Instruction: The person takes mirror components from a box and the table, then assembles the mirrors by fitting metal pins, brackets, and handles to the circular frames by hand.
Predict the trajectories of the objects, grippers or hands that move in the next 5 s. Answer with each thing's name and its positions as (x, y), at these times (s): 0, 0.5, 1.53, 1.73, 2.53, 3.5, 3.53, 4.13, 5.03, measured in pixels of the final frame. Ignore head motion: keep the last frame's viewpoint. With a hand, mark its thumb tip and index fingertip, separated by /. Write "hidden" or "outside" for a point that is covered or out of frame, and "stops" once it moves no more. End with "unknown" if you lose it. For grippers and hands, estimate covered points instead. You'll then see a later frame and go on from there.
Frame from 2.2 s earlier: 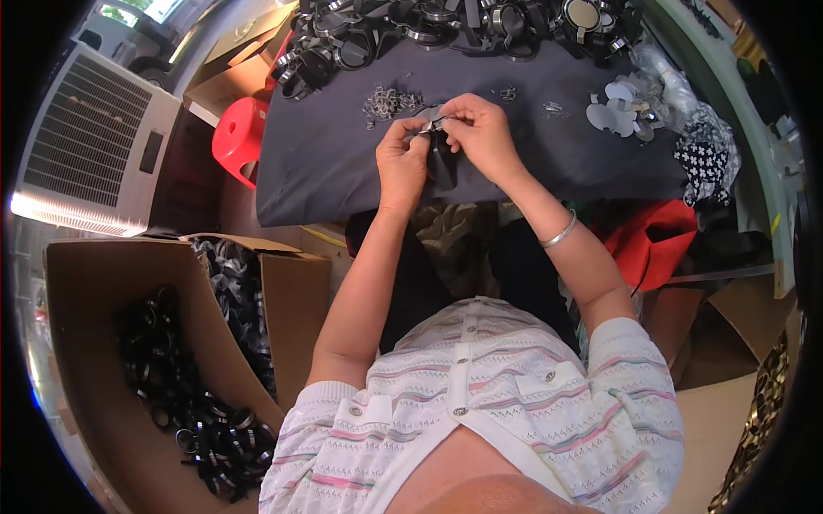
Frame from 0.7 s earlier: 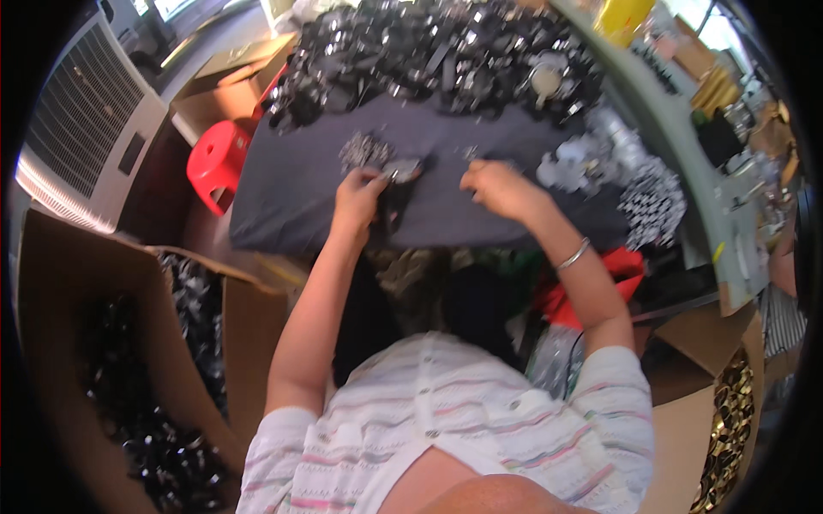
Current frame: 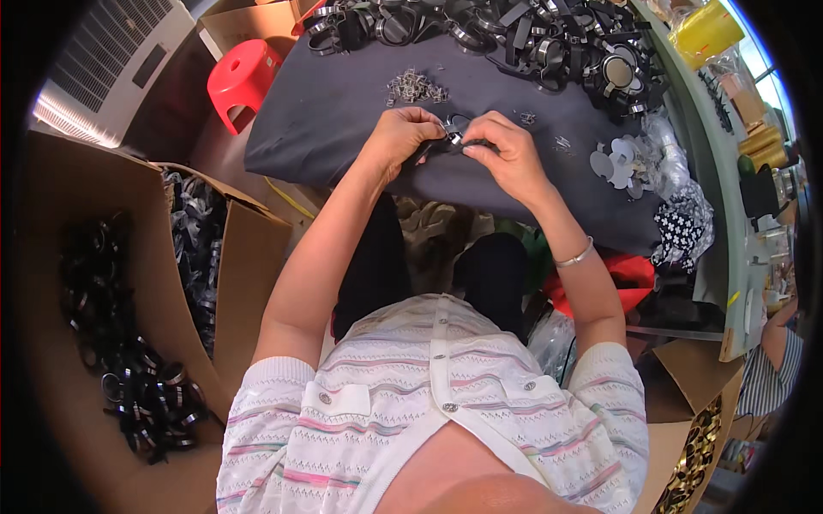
black-handled round frame with metal lid: (451, 131) (436, 143) outside hidden hidden hidden hidden hidden hidden
black-handled round frame with chrome rim: hidden hidden hidden hidden hidden hidden hidden (187, 426) (431, 130)
small flat black tool: (477, 144) (451, 142) (519, 153) (531, 158) (553, 140) (555, 140) (554, 139) (561, 138) hidden
left hand: (444, 129)/(441, 128) (441, 154)/(434, 140) outside (583, 26)/(564, 11) (168, 344)/(160, 342) (153, 322)/(136, 319) (148, 316)/(131, 314) (189, 411)/(188, 409) (414, 133)/(407, 127)
right hand: (472, 149)/(470, 138) (450, 142)/(454, 130) (524, 157)/(533, 158) (531, 158)/(540, 159) (545, 141)/(547, 133) (544, 142)/(547, 135) (542, 142)/(545, 135) (548, 140)/(550, 128) (473, 152)/(450, 164)

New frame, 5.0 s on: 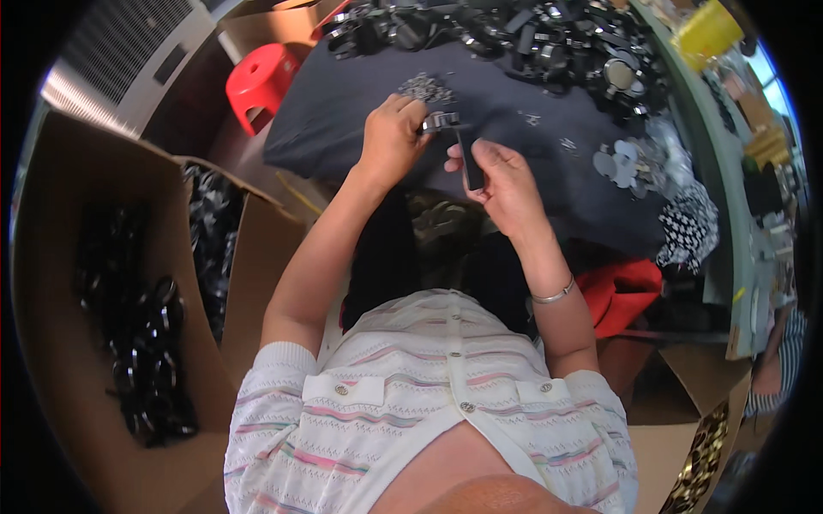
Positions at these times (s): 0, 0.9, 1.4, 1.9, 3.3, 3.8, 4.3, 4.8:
black-handled round frame with chrome rim: (440, 123) (471, 127) (468, 123) (465, 122) (461, 125) (473, 119) (461, 121) (465, 125)
round silver disc with tab: hidden hidden (596, 160) (600, 146) (463, 116) (477, 111) (466, 111) (469, 115)
left hand: (425, 128)/(418, 121) (456, 143)/(460, 119) (464, 147)/(460, 115) (465, 143)/(462, 115) (467, 152)/(463, 115) (474, 147)/(472, 122) (456, 143)/(457, 119) (459, 132)/(465, 126)
right hand: (478, 141)/(457, 153) (596, 136)/(597, 139) (603, 143)/(606, 138) (594, 149)/(598, 143) (480, 137)/(473, 127) (474, 144)/(477, 139) (456, 140)/(461, 134) (471, 138)/(471, 133)

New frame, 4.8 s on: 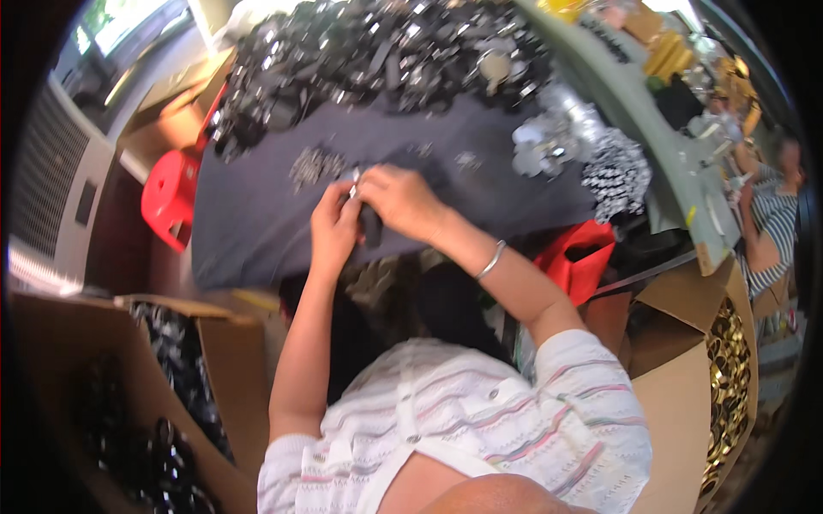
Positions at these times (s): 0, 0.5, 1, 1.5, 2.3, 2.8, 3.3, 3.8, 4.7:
thin metal pin: hidden hidden hidden hidden (399, 170) (395, 194) (366, 192) hidden hidden
right hand: (370, 197)/(368, 193) (429, 135)/(426, 132) (428, 137)/(430, 131) (437, 134)/(432, 133) (403, 168)/(400, 167) (409, 193)/(401, 189) (375, 190)/(376, 187) (362, 197)/(363, 192) (461, 149)/(462, 149)

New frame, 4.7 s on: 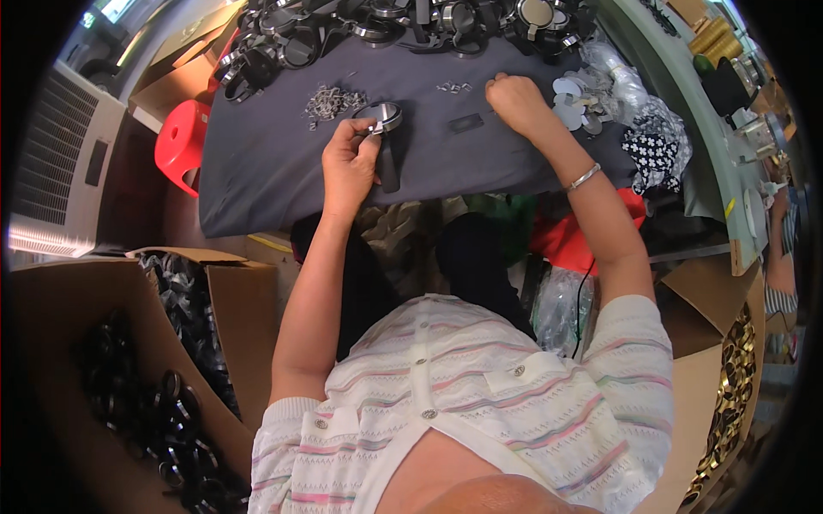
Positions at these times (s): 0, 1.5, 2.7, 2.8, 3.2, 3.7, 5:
black-handled round frame with chrome rim: (381, 121) (380, 125) (378, 128) (381, 129) (372, 119) (384, 126) (377, 138)
small flat black tool: (464, 123) hidden hidden hidden hidden (467, 120) (382, 132)
round silver disc with tab: (387, 114) (385, 116) (380, 123) (383, 122) (374, 113) (384, 117) (374, 131)
left hand: (375, 135)/(377, 125) (380, 134)/(383, 124) (376, 137)/(380, 127) (378, 143)/(383, 131) (365, 127)/(367, 114) (367, 130)/(363, 130) (377, 156)/(365, 145)
right hand: (500, 95)/(501, 94) (397, 121)/(394, 116) (387, 132)/(390, 118) (387, 134)/(393, 113) (379, 124)/(383, 104) (481, 121)/(476, 106) (384, 142)/(385, 127)

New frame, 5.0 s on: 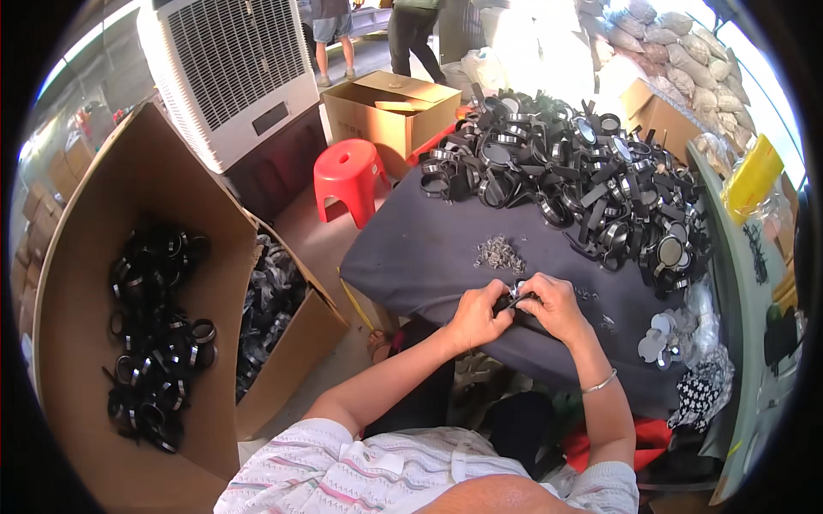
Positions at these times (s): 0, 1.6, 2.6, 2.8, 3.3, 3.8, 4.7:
black-handled round frame with chrome rim: hidden hidden (191, 328) (181, 316) (361, 257) (493, 271) (526, 283)
small flat black tool: (529, 297) (588, 317) (595, 311) (604, 314) (600, 319) (595, 325) (595, 325)
left hand: (509, 308)/(505, 294) (491, 235)/(491, 211) (196, 325)/(194, 329) (186, 309)/(183, 315) (326, 232)/(342, 235) (474, 245)/(490, 257) (521, 308)/(521, 279)
right hand: (521, 302)/(529, 292) (577, 319)/(586, 323) (596, 312)/(602, 305) (601, 312)/(607, 302) (572, 309)/(577, 299) (492, 327)/(505, 323) (656, 319)/(657, 319)

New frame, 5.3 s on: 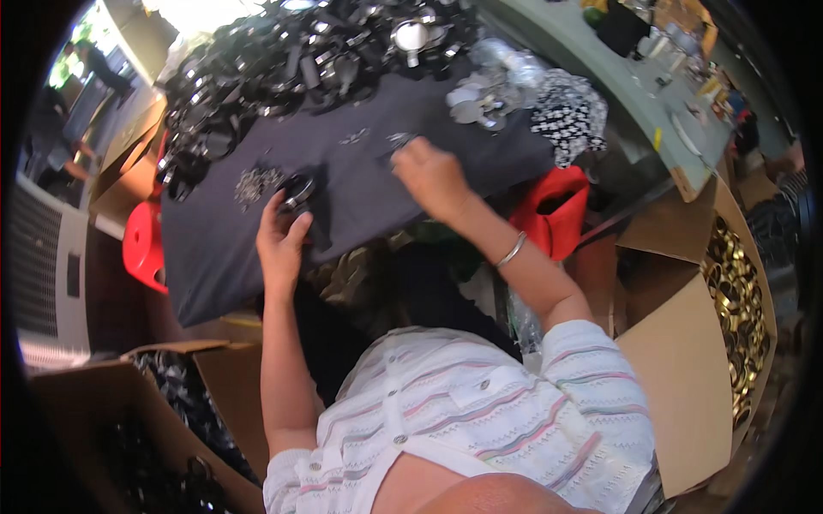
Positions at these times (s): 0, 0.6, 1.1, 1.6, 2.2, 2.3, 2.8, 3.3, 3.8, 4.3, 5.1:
round silver disc with tab: (401, 144) (340, 166) (289, 188) (291, 186) (293, 187) (292, 186) (295, 189) (299, 187) (292, 182) (305, 187) (299, 185)
thin metal pin: hidden hidden hidden hidden hidden hidden hidden hidden (368, 122) (354, 189) (300, 202)
left hand: (307, 214)/(287, 192) (306, 218)/(281, 190) (319, 216)/(276, 185) (321, 215)/(291, 186) (321, 215)/(296, 186) (321, 215)/(301, 189) (302, 206)/(302, 195) (303, 207)/(302, 197) (296, 205)/(297, 194) (309, 207)/(309, 197) (304, 203)/(303, 193)
right hand: (405, 169)/(405, 161) (400, 156)/(404, 156) (305, 190)/(304, 185) (313, 192)/(310, 189) (313, 196)/(311, 194) (313, 197)/(311, 195) (321, 181)/(320, 178) (380, 127)/(379, 124) (373, 120)/(369, 122) (358, 183)/(353, 181) (315, 198)/(302, 195)

